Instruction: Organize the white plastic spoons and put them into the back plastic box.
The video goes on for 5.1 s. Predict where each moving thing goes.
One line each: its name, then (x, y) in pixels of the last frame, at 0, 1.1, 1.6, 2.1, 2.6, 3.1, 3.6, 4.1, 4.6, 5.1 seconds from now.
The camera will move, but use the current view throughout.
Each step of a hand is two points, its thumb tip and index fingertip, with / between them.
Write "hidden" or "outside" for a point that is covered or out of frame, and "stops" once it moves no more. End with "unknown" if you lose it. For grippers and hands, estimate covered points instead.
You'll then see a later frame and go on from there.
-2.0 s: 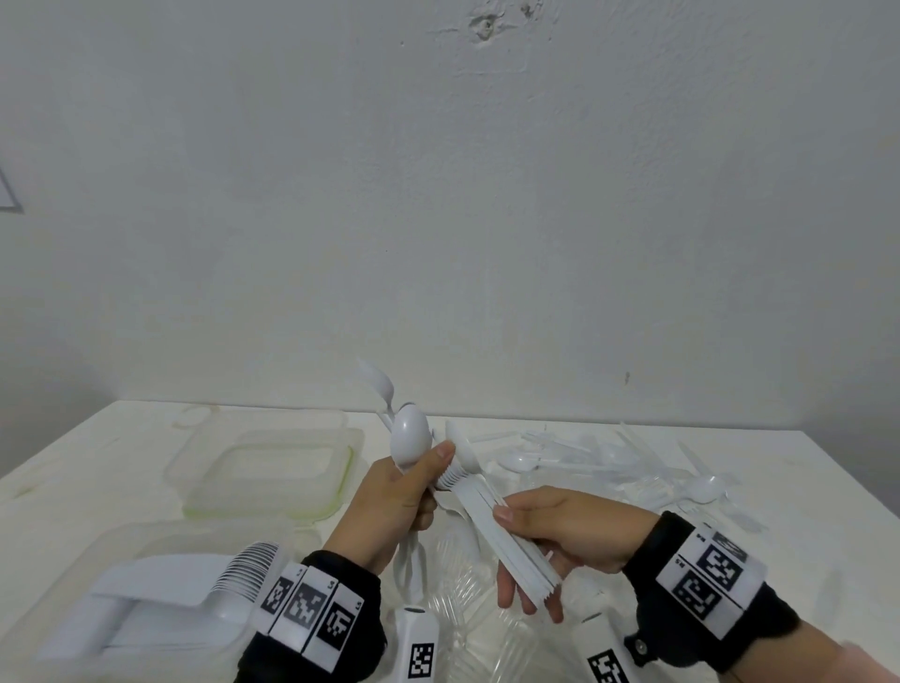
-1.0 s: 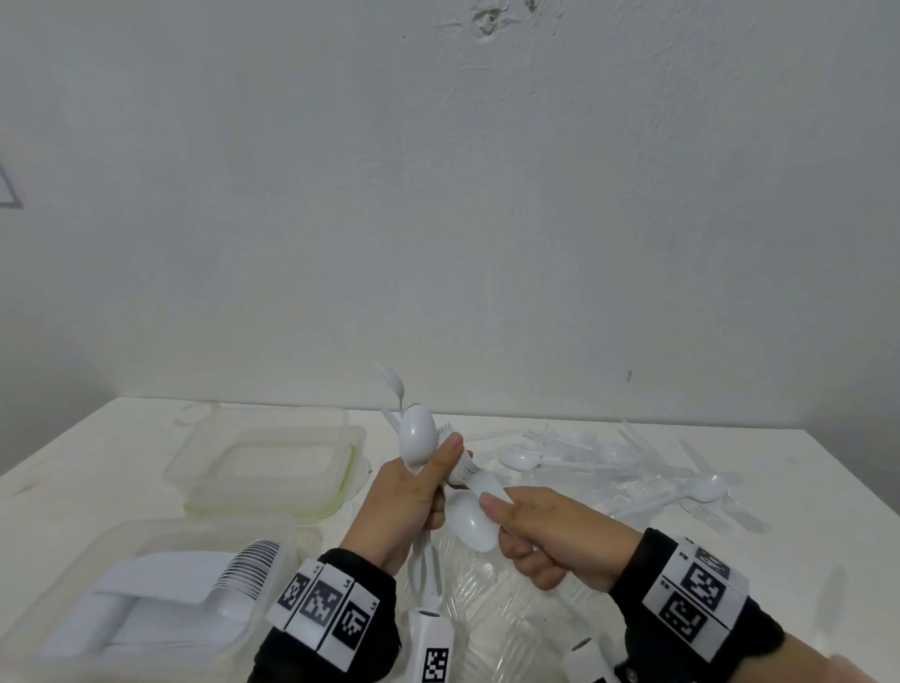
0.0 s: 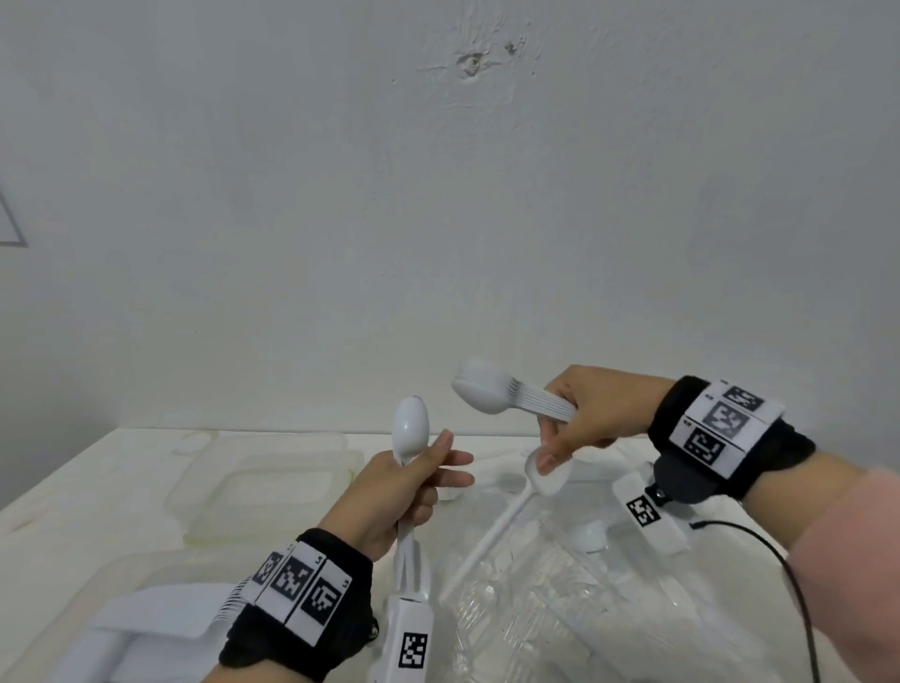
stack of white plastic spoons: (534, 400) (493, 473) (505, 523) (487, 456) (483, 453) (482, 442) (454, 492) (456, 511) (458, 517) (459, 529)
small bunch of white plastic spoons: (408, 472) (399, 487) (412, 518) (413, 526) (416, 526) (409, 531) (384, 506) (389, 508) stops
left hand: (446, 429)/(464, 459) (446, 444)/(461, 466) (464, 482)/(470, 494) (456, 494)/(446, 492) (435, 494)/(452, 512) (432, 494)/(473, 522) (419, 468)/(425, 477) (430, 469)/(429, 508) (419, 466)/(433, 502) (434, 477)/(441, 508)
right hand: (533, 473)/(553, 453) (496, 480)/(491, 513) (493, 536)/(502, 575) (447, 467)/(482, 510) (467, 490)/(496, 500) (463, 479)/(487, 481) (449, 500)/(443, 519) (435, 533)/(434, 534) (451, 512)/(435, 551) (436, 544)/(440, 566)

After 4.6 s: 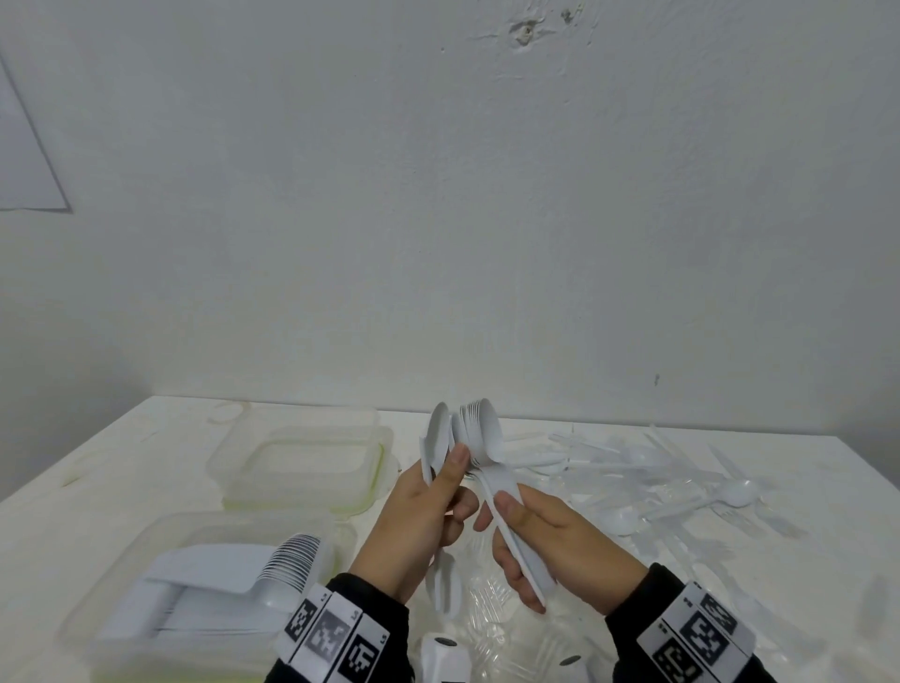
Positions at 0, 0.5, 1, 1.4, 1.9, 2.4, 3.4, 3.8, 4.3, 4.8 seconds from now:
stack of white plastic spoons: (502, 491) (502, 504) (526, 465) (536, 398) (521, 408) (505, 449) (511, 501) (552, 438) (546, 417) (533, 435)
small bunch of white plastic spoons: (435, 476) (438, 479) (440, 479) (454, 518) (453, 513) (422, 485) (414, 492) (458, 474) (479, 508) (496, 516)
left hand: (465, 441)/(476, 477) (479, 452)/(483, 483) (476, 453)/(484, 455) (464, 448)/(513, 491) (479, 438)/(519, 464) (454, 425)/(465, 436) (362, 424)/(399, 413) (352, 450)/(482, 456) (480, 445)/(528, 481) (464, 465)/(476, 441)
right hand: (496, 487)/(477, 524) (479, 517)/(481, 539) (495, 477)/(489, 497) (495, 429)/(504, 434) (484, 433)/(486, 435) (495, 454)/(492, 459) (472, 527)/(491, 533) (523, 467)/(536, 472) (523, 459)/(531, 454) (512, 444)/(520, 459)

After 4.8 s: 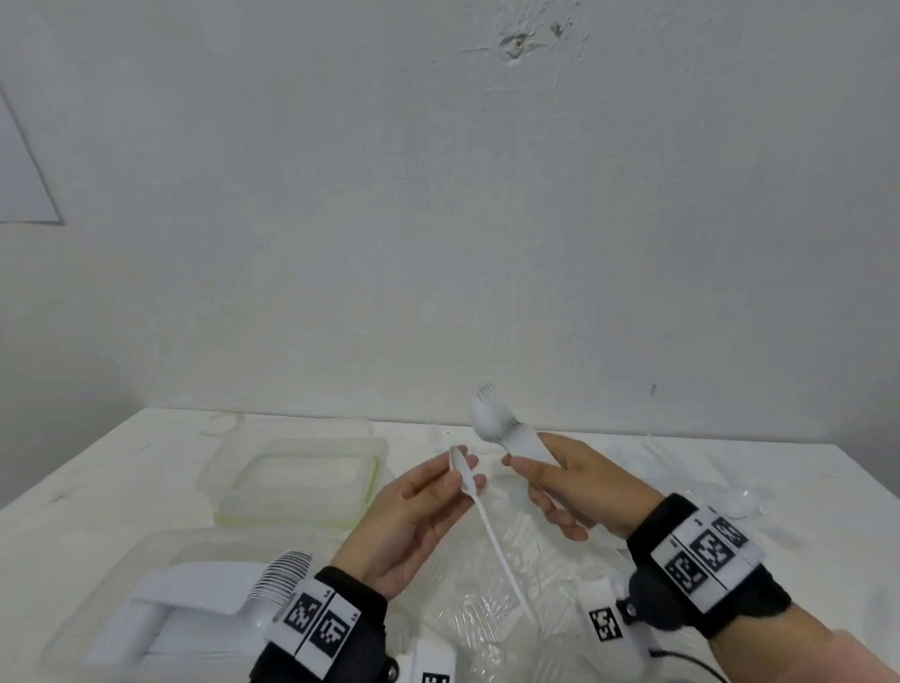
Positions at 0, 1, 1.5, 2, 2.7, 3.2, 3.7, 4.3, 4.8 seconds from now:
stack of white plastic spoons: (527, 448) (480, 533) (492, 521) (493, 538) (518, 536) (390, 493) (184, 566) (178, 626) (180, 623)
left hand: (457, 480)/(470, 454) (439, 447)/(457, 448) (495, 487)/(504, 485) (514, 514)/(521, 514) (550, 561)/(531, 547) (368, 538)/(372, 477) (118, 601)/(148, 549) (120, 653)/(155, 610) (132, 646)/(149, 598)
right hand: (506, 458)/(514, 472) (465, 562)/(462, 569) (483, 544)/(473, 568) (541, 510)/(523, 476) (562, 471)/(524, 459) (461, 475)/(430, 451) (265, 563)/(224, 553) (234, 631)/(246, 590) (236, 622)/(255, 587)

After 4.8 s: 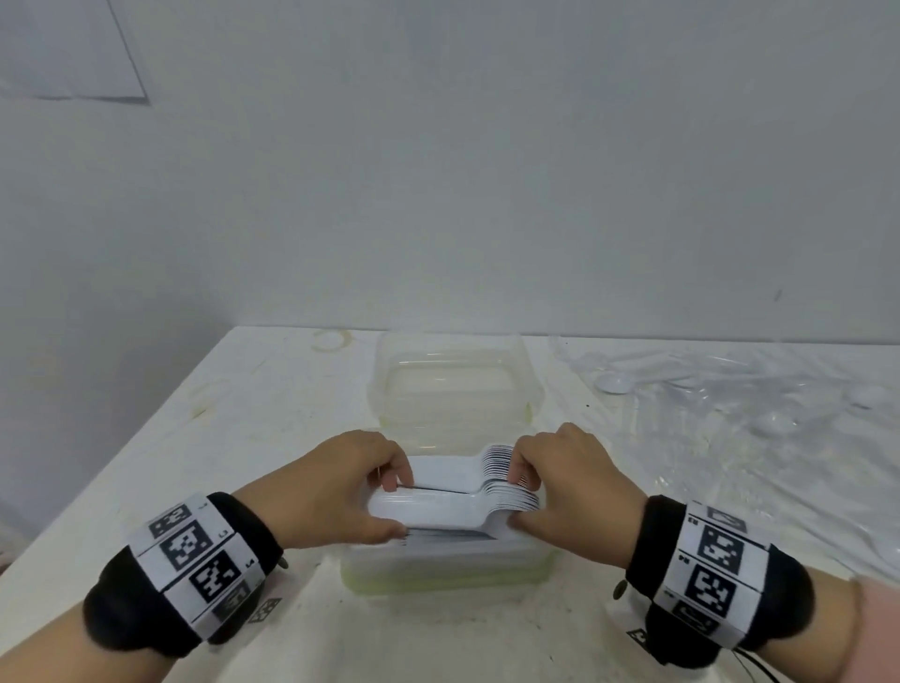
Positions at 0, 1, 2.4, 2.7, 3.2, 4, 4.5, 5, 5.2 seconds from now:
stack of white plastic spoons: (450, 508) (438, 500) (440, 497) (439, 495) (439, 494) (471, 488) stops
left hand: (412, 529)/(413, 488) (413, 515)/(418, 475) (414, 521)/(403, 479) (413, 520)/(399, 479) (411, 519)/(400, 469) (618, 481)/(580, 446) (839, 521)/(820, 479) outside outside
right hand: (500, 505)/(510, 475) (476, 525)/(511, 475) (511, 548)/(513, 477) (489, 537)/(505, 472) (489, 525)/(503, 465) (829, 478)/(837, 480) (851, 493)/(853, 484) outside outside

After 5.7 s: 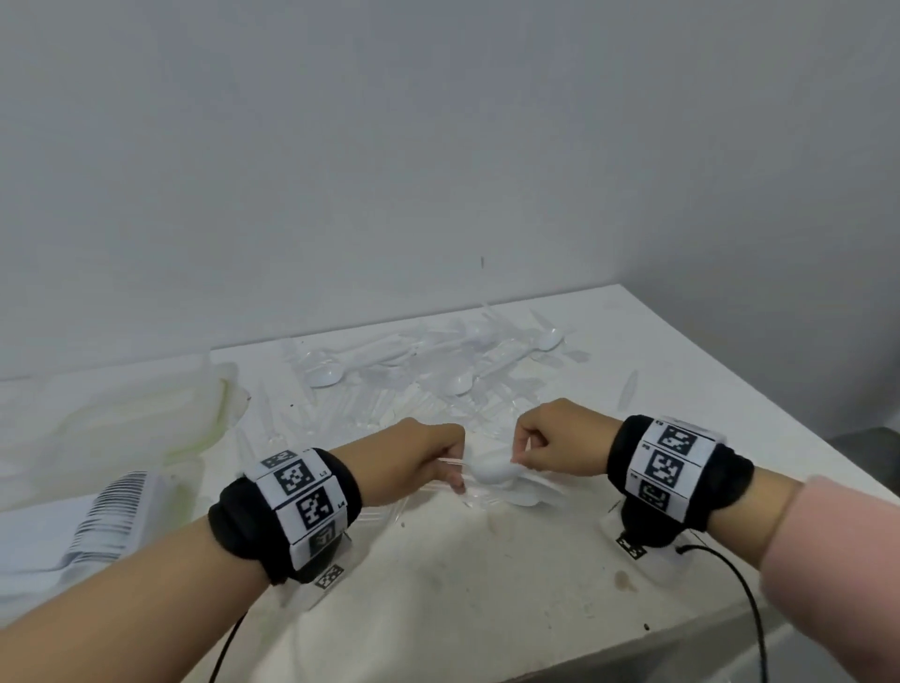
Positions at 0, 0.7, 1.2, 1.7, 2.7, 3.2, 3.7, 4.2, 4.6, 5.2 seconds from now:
white plastic spoon: (464, 463) (345, 340) (361, 349) (361, 342) (413, 341) (381, 328) (351, 328) (369, 334) (416, 345) (438, 348)
white plastic spoon: (471, 480) (318, 344) (344, 340) (346, 333) (398, 330) (367, 317) (336, 319) (356, 328) (404, 338) (430, 339)
white plastic spoon: (527, 476) (531, 410) (512, 360) (515, 304) (517, 303) (497, 295) (475, 292) (525, 307) (580, 332) (611, 335)
white plastic spoon: (357, 366) (357, 366) (357, 366) (357, 366) (432, 352) (365, 346) (321, 347) (332, 363) (377, 372) hidden
white plastic spoon: (456, 333) (456, 333) (456, 333) (456, 333) (456, 333) (456, 333) (452, 330) (513, 336) (566, 355) (601, 356)
left hand: (463, 467)/(446, 468) (339, 356)/(325, 369) (359, 360)/(358, 352) (361, 332)/(361, 348) (421, 357)/(410, 349) (395, 334)/(378, 339) (364, 322)/(360, 340) (381, 347)/(377, 356) (432, 345)/(423, 368) (459, 377)/(430, 369)
right hand: (511, 459)/(517, 455) (541, 407)/(538, 404) (526, 365)/(519, 378) (515, 311)/(523, 322) (502, 316)/(510, 319) (483, 308)/(486, 313) (468, 322)/(475, 319) (529, 322)/(514, 329) (564, 349)/(561, 360) (593, 353)/(593, 368)

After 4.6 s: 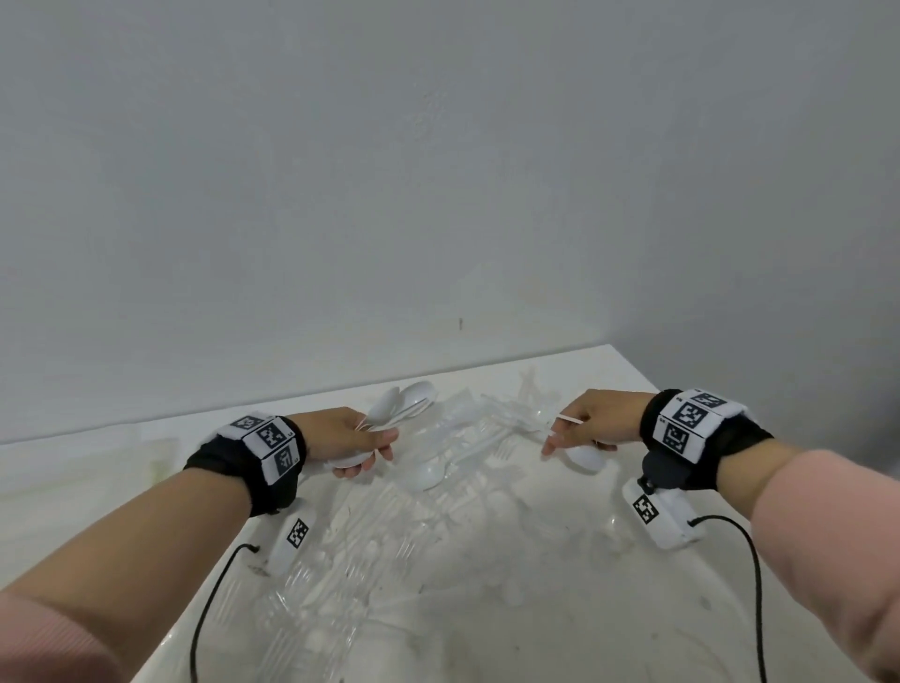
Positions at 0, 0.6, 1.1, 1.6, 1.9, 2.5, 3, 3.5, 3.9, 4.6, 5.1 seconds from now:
white plastic spoon: (387, 415) (414, 419) (430, 423) (428, 421) (390, 406) (370, 420) (375, 422) (222, 453) (183, 492) (210, 534) (234, 483)
white plastic spoon: (366, 421) (397, 420) (414, 426) (410, 427) (368, 412) (344, 426) (348, 431) (204, 458) (159, 504) (204, 554) (204, 492)
white plastic spoon: (567, 418) (603, 423) (587, 423) (585, 422) (568, 404) (512, 402) (535, 398) (642, 355) (561, 431) (375, 494) (414, 455)
white plastic spoon: (332, 463) hidden hidden hidden hidden (329, 470) (326, 479) (177, 526) (137, 581) (194, 627) (170, 565)
white plastic spoon: (551, 442) (592, 445) (578, 444) (578, 440) (566, 421) (501, 426) (523, 422) (630, 389) (545, 480) (346, 532) (378, 467)
white plastic spoon: (456, 458) (456, 458) (461, 467) (454, 455) (416, 438) (388, 428) (382, 435) (234, 466) (199, 503) (251, 538) (225, 509)
white plastic spoon: (503, 431) (503, 431) (503, 431) (503, 431) (503, 431) (503, 431) (514, 444) (649, 410) (551, 504) (287, 572) (298, 535)
left hand: (397, 431)/(386, 459) (427, 470)/(396, 457) (431, 480)/(404, 470) (420, 480)/(408, 469) (382, 463)/(383, 458) (383, 449)/(362, 477) (380, 461)/(370, 478) (247, 474)/(244, 492) (217, 516)/(213, 532) (272, 592)/(254, 590) (229, 553)/(207, 559)
right hand: (548, 440)/(545, 452) (581, 444)/(582, 463) (569, 442)/(560, 456) (569, 441)/(559, 454) (568, 423)/(559, 432) (508, 445)/(500, 431) (526, 439)/(529, 430) (618, 405)/(638, 415) (514, 489)/(533, 497) (291, 522)/(313, 531) (341, 488)/(371, 461)

